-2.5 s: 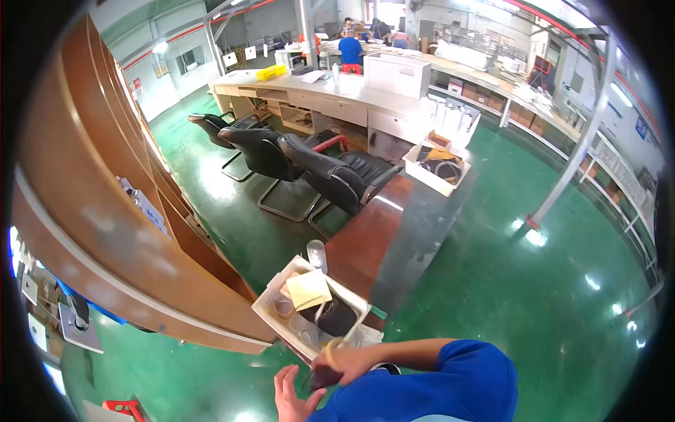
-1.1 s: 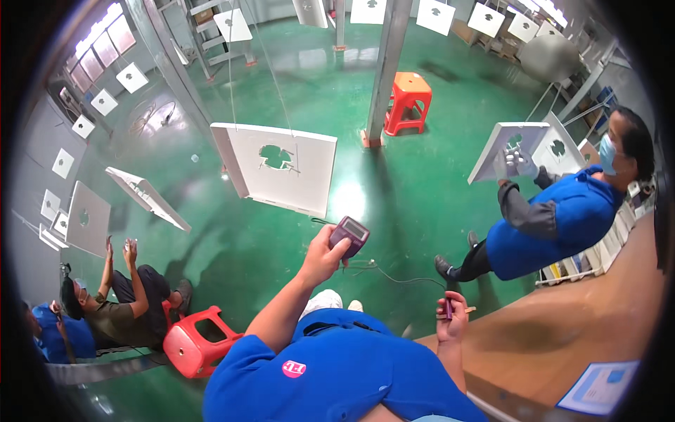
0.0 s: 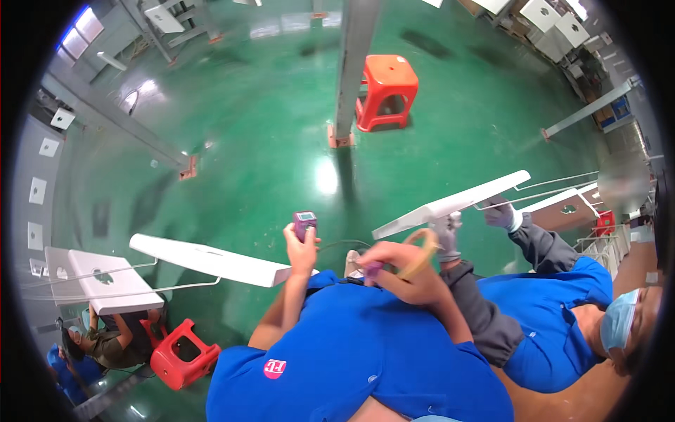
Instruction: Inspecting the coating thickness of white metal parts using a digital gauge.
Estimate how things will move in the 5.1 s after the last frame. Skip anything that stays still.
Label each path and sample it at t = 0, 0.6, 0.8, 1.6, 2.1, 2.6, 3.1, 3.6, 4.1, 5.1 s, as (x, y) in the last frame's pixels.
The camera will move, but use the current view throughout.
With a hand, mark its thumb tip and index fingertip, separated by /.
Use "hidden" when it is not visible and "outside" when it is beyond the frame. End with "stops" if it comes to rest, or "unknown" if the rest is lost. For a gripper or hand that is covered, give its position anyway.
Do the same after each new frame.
purple digital thickness gauge: (306, 226) (272, 207) (255, 211) (201, 167) (150, 97) (171, 31) outside outside outside outside
purple wired gauge probe: (372, 271) hidden hidden (446, 46) (310, 35) outside outside outside outside (359, 12)
left hand: (313, 227)/(300, 222) (284, 200)/(273, 207) (264, 203)/(256, 208) (200, 162)/(206, 169) (157, 90)/(155, 95) (180, 29)/(179, 32) outside outside outside (360, 11)/(357, 9)
right hand: (376, 276)/(365, 266) (383, 223)/(378, 216) (380, 194)/(374, 186) (434, 51)/(432, 52) (304, 38)/(302, 40) outside outside outside outside outside

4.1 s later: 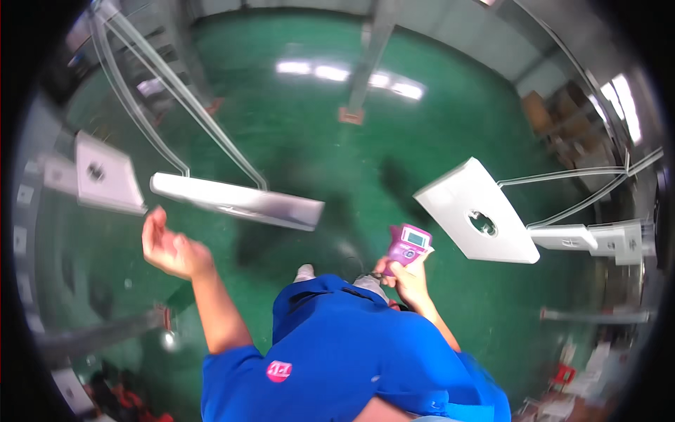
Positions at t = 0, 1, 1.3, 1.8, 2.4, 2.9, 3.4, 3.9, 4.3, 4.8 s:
purple digital thickness gauge: (408, 247) (442, 234) (457, 237) (451, 265) (440, 292) (439, 286) (521, 248) (494, 253) (489, 267) (494, 272)
purple wired gauge probe: (343, 282) (348, 295) (265, 347) (421, 310) (410, 306) (367, 324) (396, 318) (422, 311) (472, 296) (474, 305)
white metal panel with cutout: (478, 217) (478, 212) (480, 218) (470, 249) (460, 298) (462, 296) (435, 254) (472, 282) (503, 285) (513, 295)
left hand: (182, 231)/(161, 219) (350, 287)/(346, 282) (261, 349)/(258, 339) (421, 306)/(420, 304) (413, 296)/(416, 302) (379, 315)/(372, 308) (348, 270)/(351, 248) (428, 300)/(426, 296) (474, 288)/(478, 295) (477, 296)/(480, 302)
right hand: (389, 264)/(386, 258) (448, 245)/(458, 236) (459, 250)/(462, 234) (448, 276)/(459, 247) (437, 309)/(433, 290) (436, 303)/(434, 282) (499, 247)/(501, 238) (474, 269)/(473, 259) (470, 281)/(468, 277) (475, 288)/(474, 282)

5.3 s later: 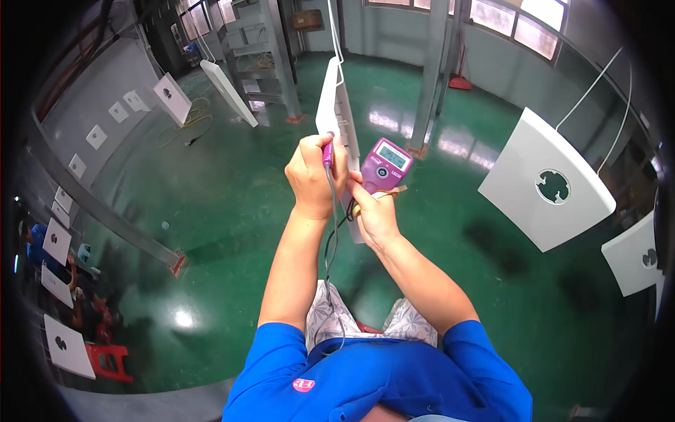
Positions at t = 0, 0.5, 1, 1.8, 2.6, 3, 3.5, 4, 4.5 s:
purple digital thickness gauge: (386, 167) (384, 196) (411, 325) (509, 304) (591, 219) (576, 243) (577, 255) (576, 237) (576, 241)
purple wired gauge probe: (328, 152) (324, 232) (366, 280) (416, 334) (454, 291) (537, 274) (560, 263) (594, 221) (576, 246)
white metal panel with cutout: (340, 132) (362, 118) (405, 105) stops
white metal panel with cutout: (548, 183) (548, 183) (548, 183) (548, 183) (557, 171) (567, 195) (573, 199) (569, 175) (575, 180)
left hand: (340, 142)/(328, 136) (337, 222)/(335, 211) (414, 330)/(413, 314) (432, 333)/(430, 323) (465, 286)/(466, 268) (543, 263)/(552, 255) (564, 244)/(572, 247) (595, 200)/(604, 202) (582, 229)/(585, 218)
right hand: (350, 182)/(350, 171) (368, 215)/(368, 201) (408, 343)/(406, 341) (490, 323)/(490, 314) (574, 220)/(574, 212) (552, 255)/(547, 234) (552, 266)/(551, 244) (552, 252)/(549, 232) (556, 255)/(552, 235)

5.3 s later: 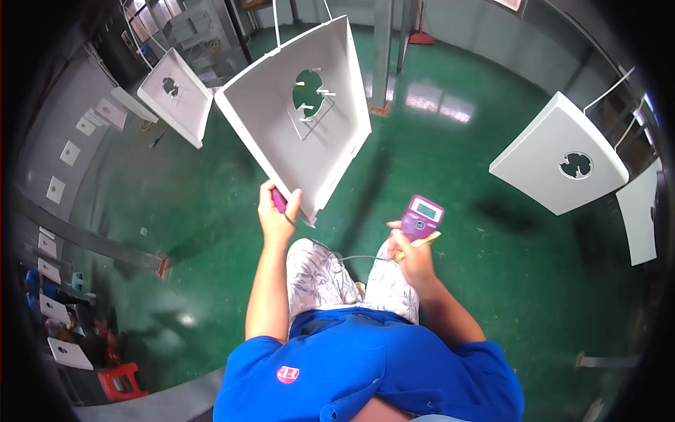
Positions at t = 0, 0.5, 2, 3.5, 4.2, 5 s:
purple digital thickness gauge: (421, 218) (572, 303) (530, 200) (575, 190) (616, 208) (555, 198)
purple wired gauge probe: (278, 199) (256, 191) (345, 281) (363, 284) (363, 285) (365, 292)
white metal panel with cutout: (301, 114) (289, 108) (227, 59) stops
white metal panel with cutout: (562, 158) (562, 158) (567, 158) (537, 148) (530, 131) (520, 113)
left hand: (300, 190)/(283, 181) (271, 178)/(266, 177) (348, 279)/(344, 276) (363, 285)/(360, 280) (364, 285)/(361, 282) (366, 292)/(363, 288)
right hand: (399, 231)/(394, 224) (565, 296)/(563, 288) (533, 202)/(538, 194) (556, 176)/(546, 177) (608, 187)/(602, 176) (543, 203)/(524, 197)

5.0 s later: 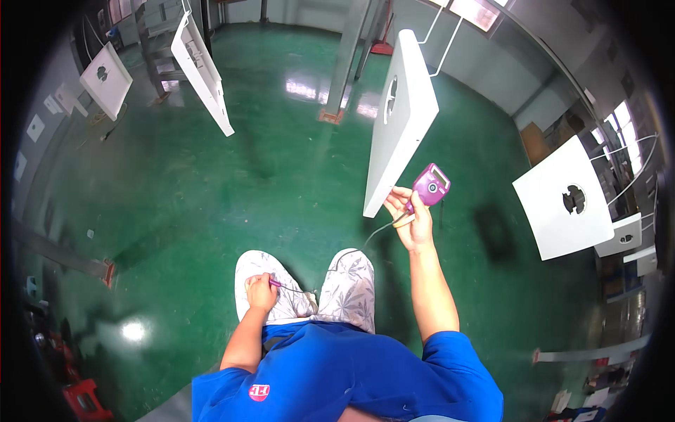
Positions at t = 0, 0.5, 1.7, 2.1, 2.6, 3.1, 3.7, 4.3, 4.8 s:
purple digital thickness gauge: (430, 186) (426, 197) (430, 193) (441, 206) (442, 214) (408, 244) (387, 274) (375, 278) (379, 278)
purple wired gauge probe: (274, 283) (270, 279) (385, 180) (384, 229) (345, 261) (311, 309) (325, 290) (316, 295) (322, 297)
white metal panel with cutout: (399, 116) (394, 121) (370, 122) (380, 129) (363, 119) (372, 95) stops
left hand: (275, 283)/(272, 280) (276, 274)/(272, 275) (408, 158)/(396, 155) (399, 200)/(388, 205) (366, 243)/(355, 239) (314, 308)/(312, 299) (327, 292)/(326, 287) (321, 296)/(317, 294) (327, 299)/(325, 297)
right hand: (417, 191)/(398, 187) (410, 208)/(386, 195) (408, 211)/(377, 186) (419, 226)/(387, 198) (414, 224)/(394, 198) (391, 258)/(383, 254) (384, 286)/(387, 290) (374, 291)/(374, 292) (380, 291)/(381, 294)

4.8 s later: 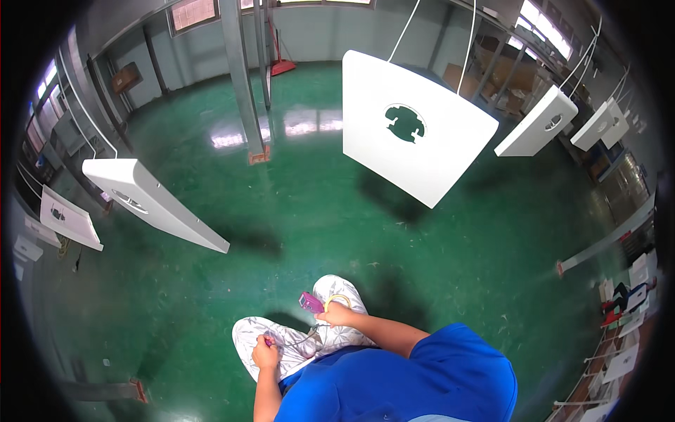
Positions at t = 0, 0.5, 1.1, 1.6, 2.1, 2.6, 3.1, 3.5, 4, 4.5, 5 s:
purple digital thickness gauge: (311, 304) (313, 303) (318, 306) (321, 305) (465, 187) (439, 195) (435, 204) (444, 193) (456, 171) (461, 191) (462, 199)
purple wired gauge probe: (268, 342) (271, 341) (276, 339) (276, 341) (297, 332) (312, 328) (309, 331) (308, 313) (420, 260) (407, 235) (413, 277)
white metal panel with cutout: (411, 124) (411, 124) (411, 124) (411, 124) (411, 124) (409, 134) (411, 156) (413, 151) (412, 162) (428, 176) (431, 176)
left hand: (273, 342)/(271, 341) (277, 339)/(274, 338) (280, 343)/(278, 340) (282, 341)/(278, 341) (300, 330)/(298, 332) (317, 328)/(315, 326) (317, 331)/(311, 325) (314, 307)/(307, 302) (438, 242)/(422, 221) (416, 211)/(401, 205) (423, 251)/(410, 249)
right hand: (316, 317)/(322, 317) (320, 315)/(327, 316) (324, 319)/(330, 318) (327, 315)/(331, 314) (445, 181)/(439, 175) (420, 207)/(409, 198) (413, 224)/(401, 213) (422, 212)/(406, 199) (427, 200)/(404, 173) (430, 229)/(405, 200) (433, 237)/(409, 206)

